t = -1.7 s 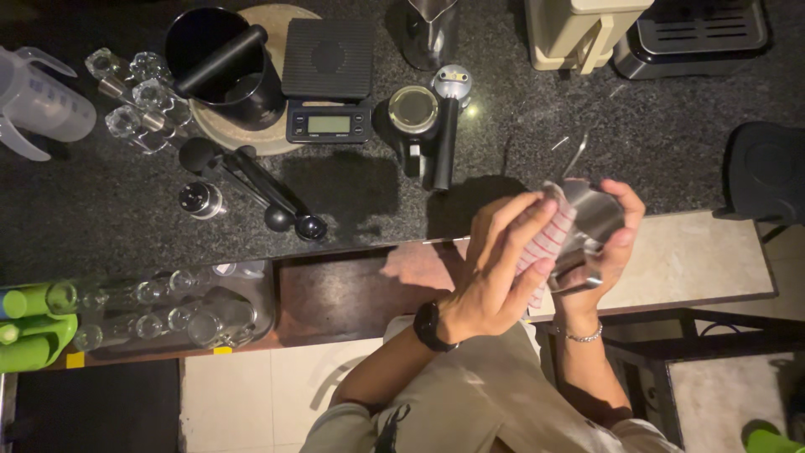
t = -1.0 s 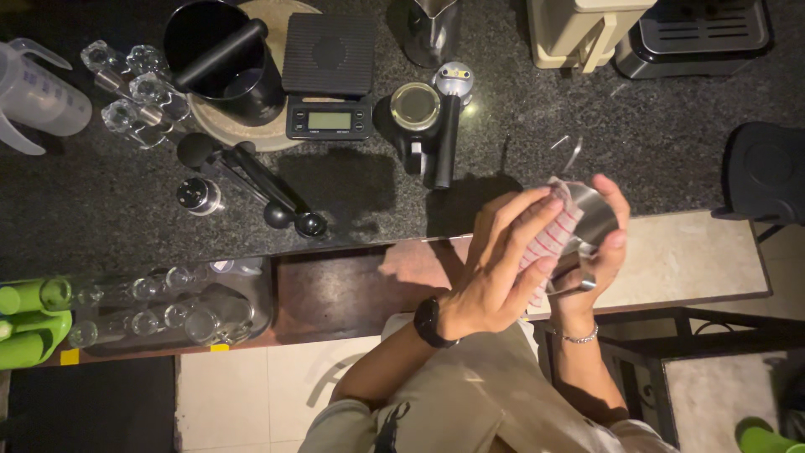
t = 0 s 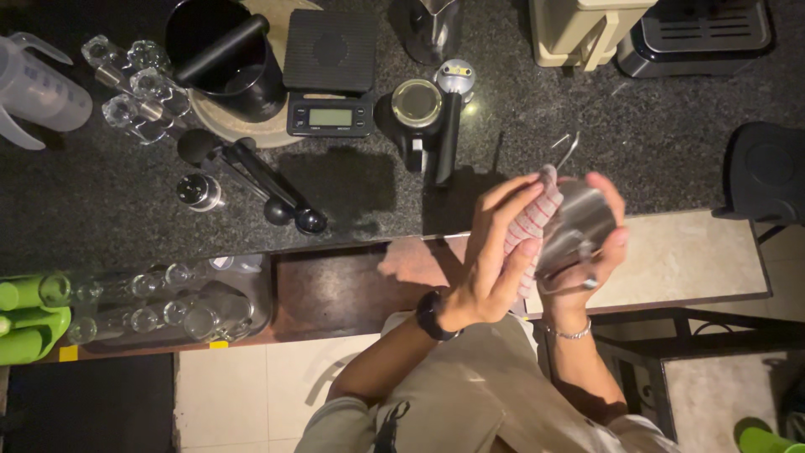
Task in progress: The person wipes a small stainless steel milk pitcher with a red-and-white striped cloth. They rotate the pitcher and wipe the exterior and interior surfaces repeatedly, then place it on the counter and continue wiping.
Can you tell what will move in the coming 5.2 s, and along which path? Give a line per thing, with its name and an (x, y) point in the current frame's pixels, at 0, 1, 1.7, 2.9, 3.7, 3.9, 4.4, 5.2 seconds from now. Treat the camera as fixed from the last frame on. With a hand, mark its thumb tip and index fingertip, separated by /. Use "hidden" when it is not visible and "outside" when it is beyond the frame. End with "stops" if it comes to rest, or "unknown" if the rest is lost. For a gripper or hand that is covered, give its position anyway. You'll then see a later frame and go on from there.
steel gooseneck pitcher: (574, 226) (592, 204) (608, 204) (614, 166) (598, 195) (586, 196) (586, 240) (800, 196)
red-and-white striped cloth: (532, 224) (531, 235) (545, 239) (518, 144) (521, 191) stops
left hand: (531, 244)/(528, 192) (538, 259)/(517, 192) (551, 264)/(534, 199) (520, 198)/(528, 151) (581, 263)/(560, 175) (559, 223)/(542, 159) (542, 184)/(573, 182) (729, 207)/(726, 157)
right hand: (636, 233)/(592, 184) (649, 220)/(604, 168) (662, 223)/(611, 166) (707, 199)/(658, 128) (622, 194)/(630, 156) (656, 225)/(632, 163) (663, 249)/(661, 210) (772, 228)/(775, 162)

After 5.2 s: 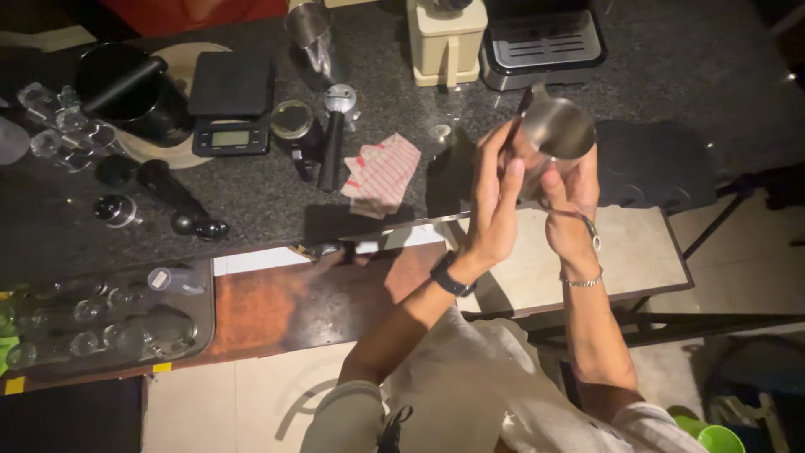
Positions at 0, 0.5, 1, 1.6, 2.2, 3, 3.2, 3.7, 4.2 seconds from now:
steel gooseneck pitcher: (551, 141) outside outside outside outside hidden hidden hidden hidden
left hand: (515, 161)/(513, 122) (602, 23)/outside outside outside outside (413, 139)/(373, 95) (368, 164)/(327, 126) (304, 177)/(269, 143) (300, 114)/(258, 77)
right hand: (553, 174)/(562, 122) (671, 41)/outside outside outside outside (545, 91)/(575, 24) (472, 134)/(489, 76) (377, 169)/(385, 117) (343, 105)/(360, 45)

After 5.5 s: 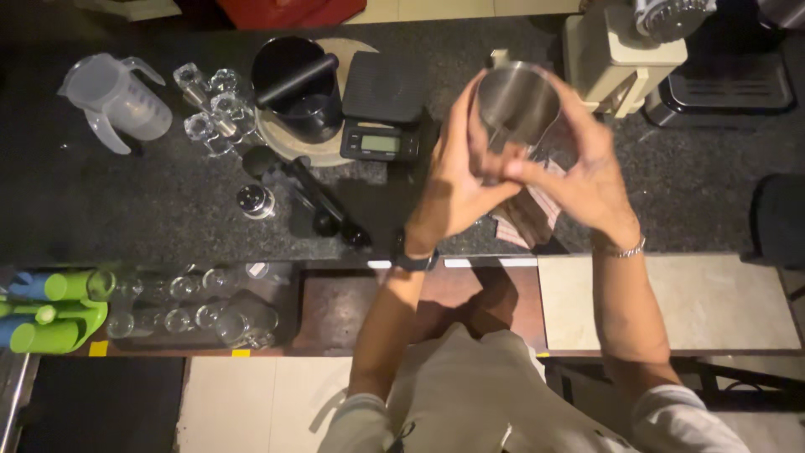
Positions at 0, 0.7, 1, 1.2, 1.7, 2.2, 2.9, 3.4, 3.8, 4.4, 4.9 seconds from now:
steel milk pitcher: (513, 116) (464, 244) (491, 263) (527, 272) (579, 272) (625, 286) (656, 277) (657, 269) (636, 273) (626, 292) (630, 289)
red-and-white striped cloth: (528, 211) (527, 204) (575, 206) (601, 237) (623, 298) (684, 293) (738, 303) (731, 290) (694, 301) (684, 291) (680, 288)
left hand: (532, 181)/(476, 74) (489, 275)/(440, 207) (516, 292)/(467, 222) (546, 301)/(507, 231) (599, 305)/(560, 238) (631, 290)/(605, 245) (680, 285)/(636, 241) (676, 278)/(639, 243) (658, 286)/(627, 237) (642, 313)/(605, 244) (648, 310)/(611, 242)
right hand: (519, 167)/(542, 80) (517, 206)/(532, 169) (574, 198)/(586, 171) (598, 229)/(608, 192) (628, 307)/(634, 245) (671, 317)/(692, 259) (776, 328)/(746, 261) (727, 299)/(757, 247) (682, 326)/(729, 260) (681, 320)/(704, 249) (703, 316)/(699, 243)

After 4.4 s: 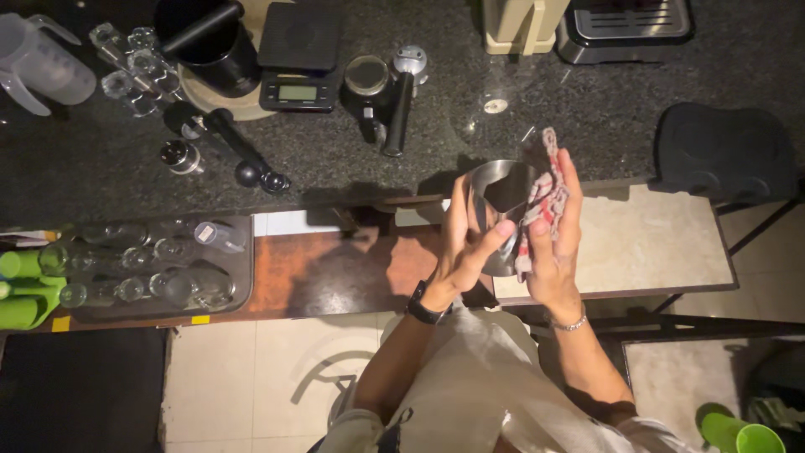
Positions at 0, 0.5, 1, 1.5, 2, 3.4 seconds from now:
steel milk pitcher: (501, 211) (502, 207) (490, 180) (487, 165) (471, 153) (452, 151)
red-and-white striped cloth: (543, 201) (543, 200) (525, 184) (523, 184) (497, 181) (478, 169)
left hand: (508, 227)/(484, 169) (512, 222)/(486, 164) (497, 202)/(468, 142) (512, 197)/(471, 131) (486, 169)/(461, 123) (465, 164)/(451, 121)
right hand: (532, 225)/(563, 161) (551, 220)/(562, 157) (523, 200)/(546, 147) (526, 195)/(545, 144) (484, 200)/(524, 144) (470, 185)/(505, 126)

